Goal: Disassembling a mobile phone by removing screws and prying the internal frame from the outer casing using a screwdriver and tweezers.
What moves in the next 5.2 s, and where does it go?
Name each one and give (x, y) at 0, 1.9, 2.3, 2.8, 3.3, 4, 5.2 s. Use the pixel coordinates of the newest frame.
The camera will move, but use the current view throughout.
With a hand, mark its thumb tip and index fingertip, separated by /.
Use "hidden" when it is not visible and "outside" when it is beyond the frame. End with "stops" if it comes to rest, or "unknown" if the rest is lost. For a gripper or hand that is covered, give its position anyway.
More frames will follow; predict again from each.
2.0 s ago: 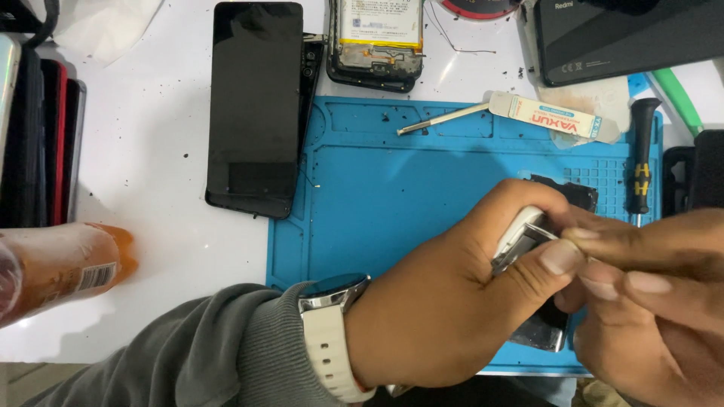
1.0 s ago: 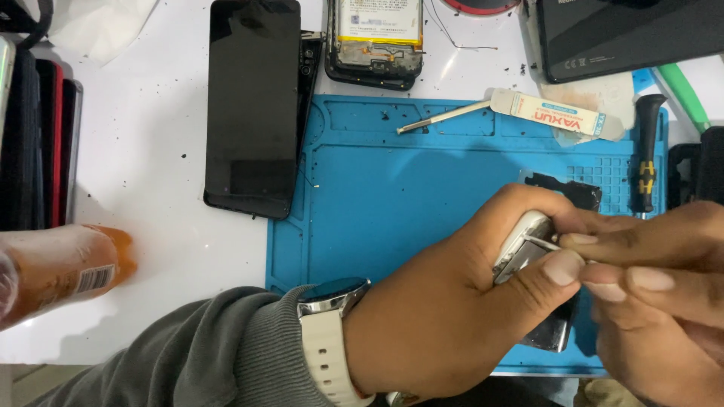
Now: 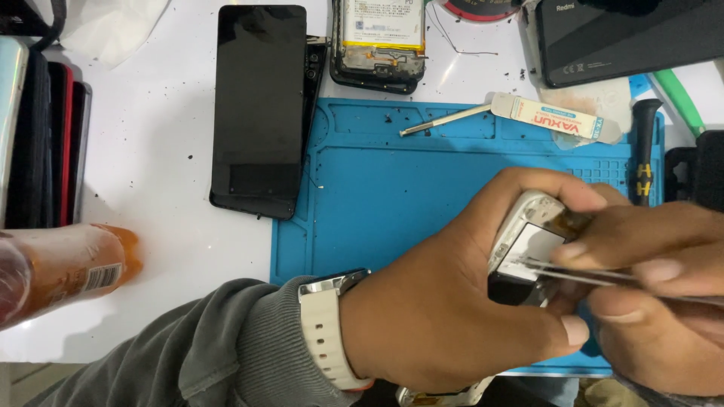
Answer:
white-framed phone with back cover removed: (511, 288) (518, 315) (519, 310) (527, 327) (524, 334) (525, 316) (519, 311)
curved metal tweezers: (622, 280) (690, 221) (664, 239) (603, 251) (612, 258) (658, 238) (684, 239)
left hand: (573, 322)/(594, 208) (562, 262)/(583, 212) (562, 254)/(589, 203) (566, 258)/(576, 214) (566, 265)/(574, 220) (560, 253)/(571, 212) (558, 239)/(562, 215)
right hand: (617, 299)/(666, 281) (682, 215)/(649, 224) (639, 240)/(641, 217) (585, 238)/(637, 257) (586, 249)/(637, 264) (635, 265)/(675, 240) (678, 253)/(664, 215)

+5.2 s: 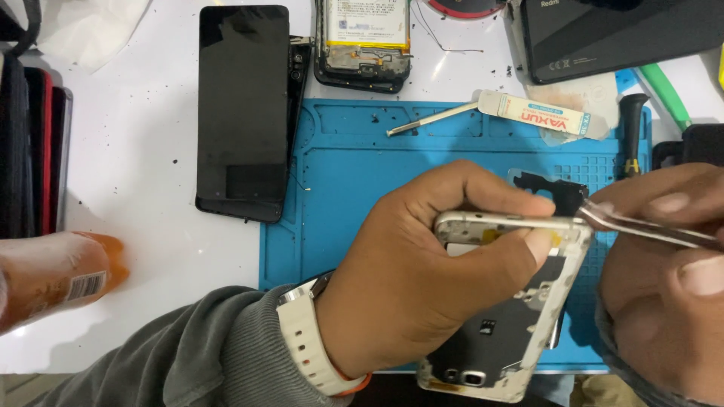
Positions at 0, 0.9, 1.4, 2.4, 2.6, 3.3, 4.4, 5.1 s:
white-framed phone with back cover removed: (503, 311) (506, 298) (508, 299) (510, 294) (493, 285) (526, 215) (613, 244) (616, 202)
curved metal tweezers: (670, 234) (619, 259) (637, 262) (628, 241) outside (695, 155) hidden (623, 335)
left hand: (539, 238)/(545, 213) (534, 240)/(563, 195) (540, 243)/(564, 198) (534, 228)/(558, 184) (524, 200)/(533, 168) (466, 155)/(467, 147) (573, 260)/(614, 216) (554, 303)/(592, 180)
right hand: (664, 248)/(650, 209) (604, 262)/(633, 269) (630, 258)/(638, 283) (620, 237)/(660, 260) (681, 230)/(687, 186) (555, 218)/(595, 162) (648, 221)/(667, 175) (658, 348)/(598, 296)

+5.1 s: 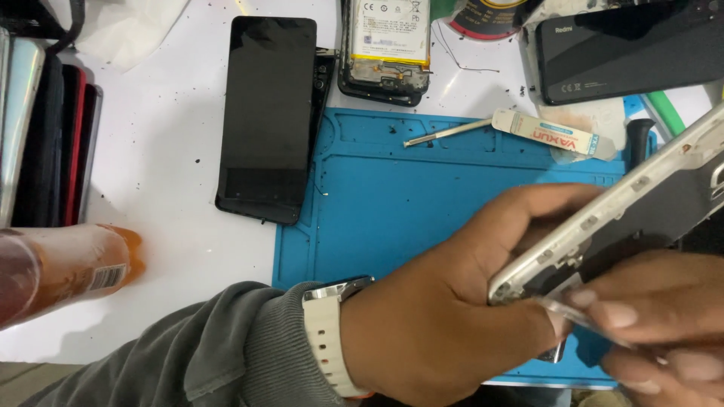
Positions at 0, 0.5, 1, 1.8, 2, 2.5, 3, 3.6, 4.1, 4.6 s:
white-framed phone with back cover removed: (628, 215) (614, 213) (610, 199) (627, 205) (624, 202) (642, 207) (631, 233) (632, 235) (613, 228) (623, 233)
curved metal tweezers: (628, 345) (593, 348) (604, 329) (610, 341) (631, 329) (680, 315) (618, 340) (638, 343) (664, 332) (670, 331)
left hand: (569, 306)/(603, 195) (541, 320)/(600, 160) (553, 301)/(589, 158) (550, 307)/(603, 166) (548, 300)/(598, 163) (566, 310)/(602, 172) (572, 349)/(618, 214) (571, 348)/(603, 230) (575, 339)/(608, 187) (579, 331)/(594, 196)
right hand: (661, 359)/(604, 307) (579, 377)/(634, 365) (582, 348)/(641, 338) (574, 348)/(631, 353) (605, 304)/(639, 352) (642, 283)/(617, 260) (589, 326)/(627, 363) (617, 330)/(593, 311) (620, 295)/(598, 289) (636, 310)/(619, 284)

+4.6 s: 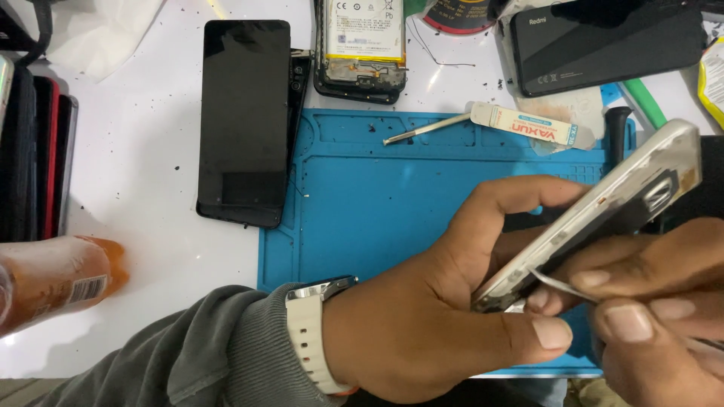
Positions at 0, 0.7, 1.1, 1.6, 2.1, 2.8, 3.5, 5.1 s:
white-framed phone with back cover removed: (590, 224) (561, 235) (551, 238) (544, 237) (541, 236) (557, 242) (538, 233) (559, 232)
curved metal tweezers: (645, 319) (623, 335) (630, 332) (630, 326) (625, 311) (638, 329) (626, 315) (598, 307)
left hand: (546, 323)/(566, 189) (544, 298)/(583, 170) (544, 280)/(577, 171) (540, 267)/(569, 160) (541, 267)/(573, 167) (554, 299)/(595, 172) (548, 269)/(566, 168) (550, 284)/(566, 163)
right hand: (611, 299)/(596, 275) (596, 311)/(573, 290) (576, 286)/(573, 301) (576, 276)/(578, 301) (582, 286)/(600, 306) (605, 311)/(598, 316) (580, 273)/(598, 303) (620, 351)/(595, 295)

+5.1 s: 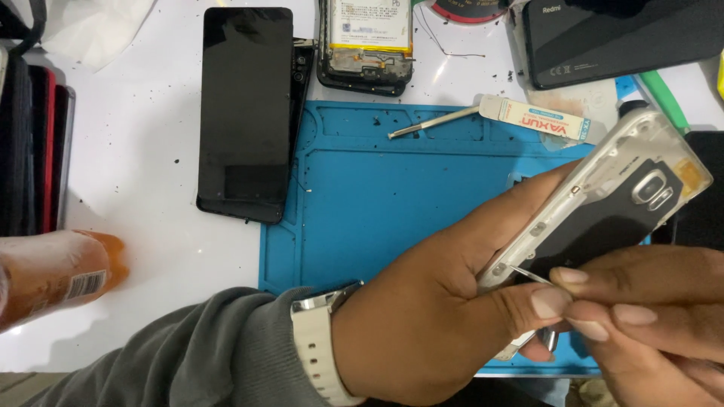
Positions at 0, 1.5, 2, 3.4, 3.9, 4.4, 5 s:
white-framed phone with back cover removed: (577, 235) (567, 240) (565, 238) (562, 236) (560, 231) (567, 248) (585, 250)
curved metal tweezers: (611, 311) (623, 325) (630, 330) (629, 322) (636, 315) (657, 325) (628, 318)
left hand: (569, 291)/(585, 162) (560, 291)/(549, 163) (565, 272)/(570, 166) (560, 278)/(538, 153) (562, 261)/(574, 163) (564, 306)/(571, 177) (576, 326)/(589, 153)
right hand: (633, 357)/(609, 299) (559, 305)/(601, 312) (560, 282)/(583, 302) (549, 292)/(572, 306) (546, 281)/(549, 288) (571, 311)/(609, 294) (583, 323)/(628, 317)

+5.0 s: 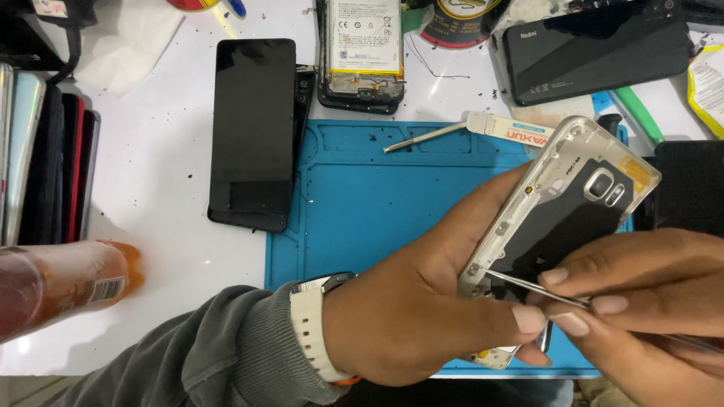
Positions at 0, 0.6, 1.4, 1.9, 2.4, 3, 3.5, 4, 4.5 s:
white-framed phone with back cover removed: (549, 243) (537, 238) (538, 249) (535, 254) (533, 248) (527, 245) (521, 266) (515, 271) (513, 274)
curved metal tweezers: (600, 309) (609, 308) (611, 318) (617, 329) (606, 317) (604, 312) (615, 314) (604, 327) (611, 318)
left hand: (535, 304)/(555, 161) (529, 262)/(547, 180) (530, 283)/(546, 206) (529, 287)/(541, 215) (530, 270)/(537, 178) (530, 269)/(541, 170) (530, 283)/(539, 215) (529, 281)/(554, 161) (526, 274)/(557, 165)
right hand: (562, 315)/(598, 307) (541, 276)/(557, 288) (550, 302)/(591, 305) (555, 300)/(589, 301) (544, 288)/(585, 300) (544, 287)/(582, 294) (547, 303)/(583, 300) (538, 307)/(586, 313) (541, 303)/(584, 306)

